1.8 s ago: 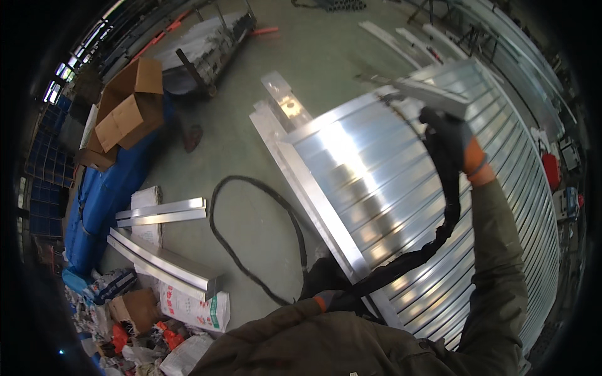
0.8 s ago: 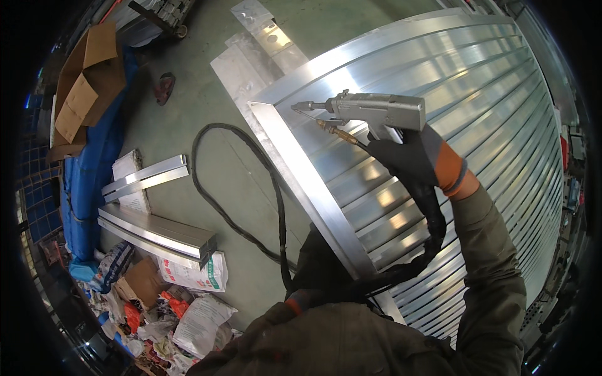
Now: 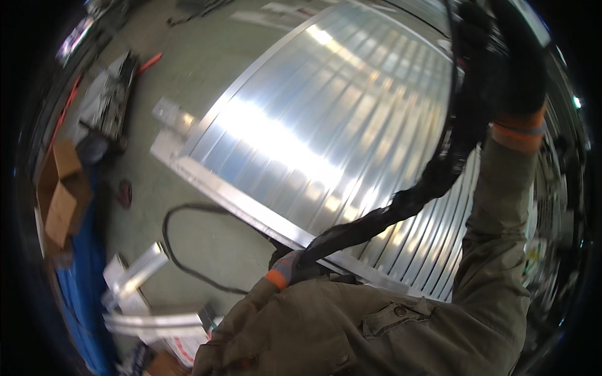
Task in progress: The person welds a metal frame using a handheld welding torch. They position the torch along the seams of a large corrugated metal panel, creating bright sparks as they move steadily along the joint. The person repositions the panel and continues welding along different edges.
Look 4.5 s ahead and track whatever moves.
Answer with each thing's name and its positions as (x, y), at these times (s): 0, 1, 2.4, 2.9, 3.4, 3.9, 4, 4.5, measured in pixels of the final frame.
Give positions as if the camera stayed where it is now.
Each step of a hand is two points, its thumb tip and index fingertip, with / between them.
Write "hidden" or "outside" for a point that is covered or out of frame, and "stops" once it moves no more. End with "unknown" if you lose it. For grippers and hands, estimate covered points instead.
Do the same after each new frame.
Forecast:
silver handheld welding torch: (473, 14) hidden hidden (465, 56) (471, 107) (459, 121) (462, 121) (447, 149)
black sleeved welding cable: (376, 222) outside (376, 335) (379, 325) (441, 332) (425, 322) (433, 321) (451, 328)
right hand: (502, 11)/outside (263, 271)/(265, 268) (375, 364)/(374, 362) outside outside outside outside (441, 372)/(442, 372)

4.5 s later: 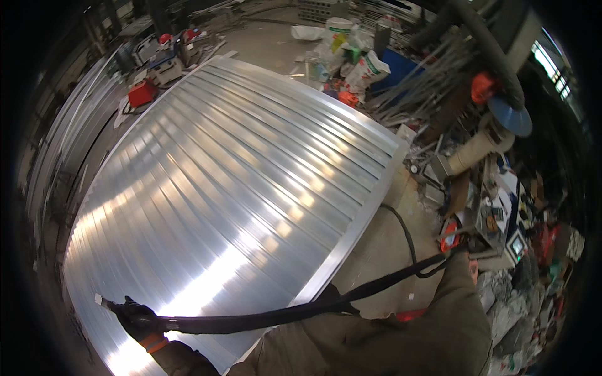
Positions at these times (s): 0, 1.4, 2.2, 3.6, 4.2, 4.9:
silver handheld welding torch: (105, 303) hidden hidden outside outside outside
black sleeved welding cable: (315, 308) (207, 265) outside (156, 364) (142, 373) (127, 366)
left hand: (117, 306)/(116, 304) (110, 353)/(121, 358) outside outside outside outside
right hand: (445, 249)/(449, 240) (217, 298)/(221, 278) (233, 347)/(233, 337) outside outside outside

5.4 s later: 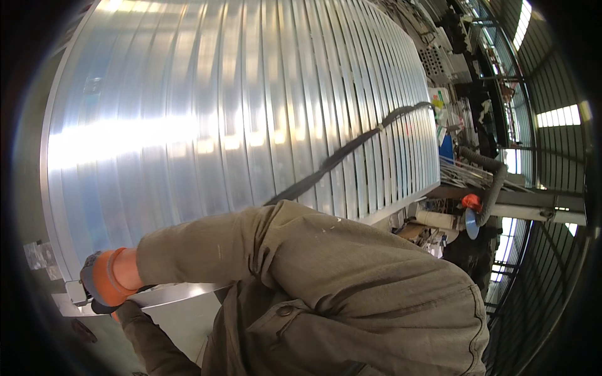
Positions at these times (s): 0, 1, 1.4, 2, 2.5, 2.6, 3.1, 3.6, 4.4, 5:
silver handheld welding torch: (77, 292) (75, 274) (55, 266) (79, 270) (82, 268) stops
black sleeved welding cable: (329, 164) (329, 164) (172, 232) (187, 222) (190, 220) (190, 221) (191, 221) (192, 221) (193, 218) (194, 214)
left hand: (101, 268)/(106, 266) (113, 284)/(113, 285) (132, 287)/(133, 288) (145, 274)/(147, 275) (146, 272)/(149, 273) (145, 271)/(148, 271) (143, 271)/(147, 271) (142, 269)/(147, 270) (147, 276)/(148, 276) (145, 271)/(146, 272)
right hand: (100, 303)/(103, 288) (95, 286)/(103, 279) (74, 288)/(76, 258) (90, 281)/(101, 272) (93, 282)/(103, 272) stops

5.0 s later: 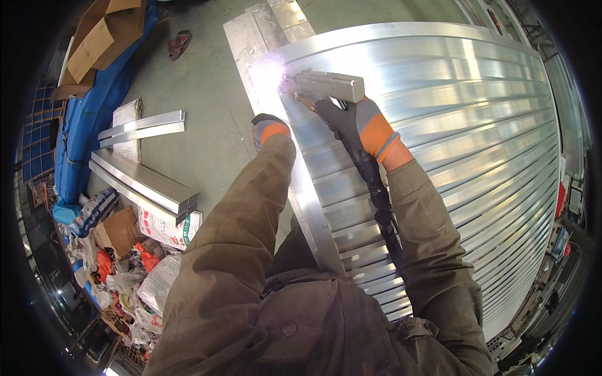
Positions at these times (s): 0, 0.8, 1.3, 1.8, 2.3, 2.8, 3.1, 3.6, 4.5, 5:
black sleeved welding cable: (384, 212) (389, 211) (392, 208) (397, 201) (401, 195) (379, 212) (378, 210) (377, 210) (385, 210) (395, 209)

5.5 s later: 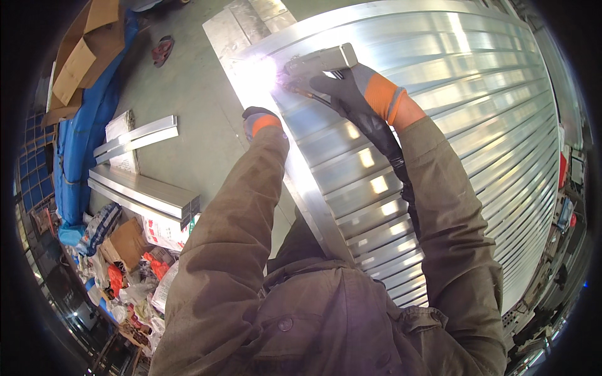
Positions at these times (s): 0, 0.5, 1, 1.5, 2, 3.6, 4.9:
silver handheld welding torch: (320, 63) (337, 68) (344, 106) (339, 106) (339, 91) (335, 100) (337, 98)
black sleeved welding cable: (405, 183) (408, 198) (398, 218) (398, 216) (397, 230) (391, 222) (403, 211)
left hand: (265, 124)/(258, 117) (267, 126)/(265, 126) (263, 127)/(261, 127) (262, 128)/(261, 128) (260, 131)/(259, 131) (261, 126)/(255, 118) (260, 123)/(253, 113)
right hand: (312, 81)/(318, 90) (331, 91)/(327, 92) (335, 126)/(333, 118) (330, 126)/(331, 119) (329, 114)/(324, 108) (320, 118)/(323, 113) (326, 118)/(331, 119)

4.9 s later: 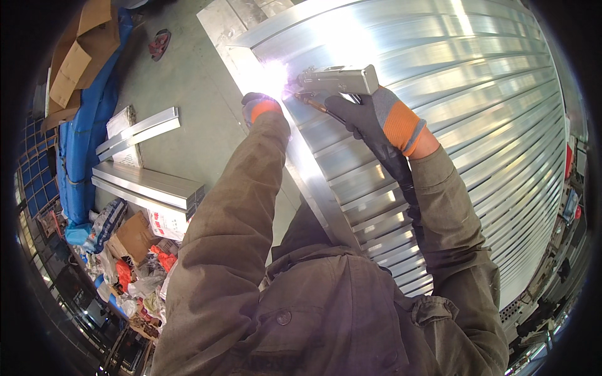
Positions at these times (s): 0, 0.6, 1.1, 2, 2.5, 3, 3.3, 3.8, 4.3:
silver handheld welding torch: (339, 81) (339, 81) (351, 83) (359, 123) stops
black sleeved welding cable: (410, 197) (417, 195) (421, 209) (408, 229) (408, 231) (411, 229) (413, 227) (416, 221) (418, 219)
left hand: (262, 109)/(255, 100) (262, 107)/(256, 100) (265, 106)/(257, 99) (266, 108)/(263, 108) (270, 110)/(262, 109) (272, 100)/(261, 104) (268, 101)/(260, 105) (266, 101)/(263, 106) (263, 103)/(257, 105)
right hand: (328, 102)/(333, 103) (327, 102)/(330, 102) (345, 105)/(344, 103) (347, 143)/(346, 130) (348, 143)/(348, 128) (349, 142)/(347, 127) (351, 142)/(350, 129) stops

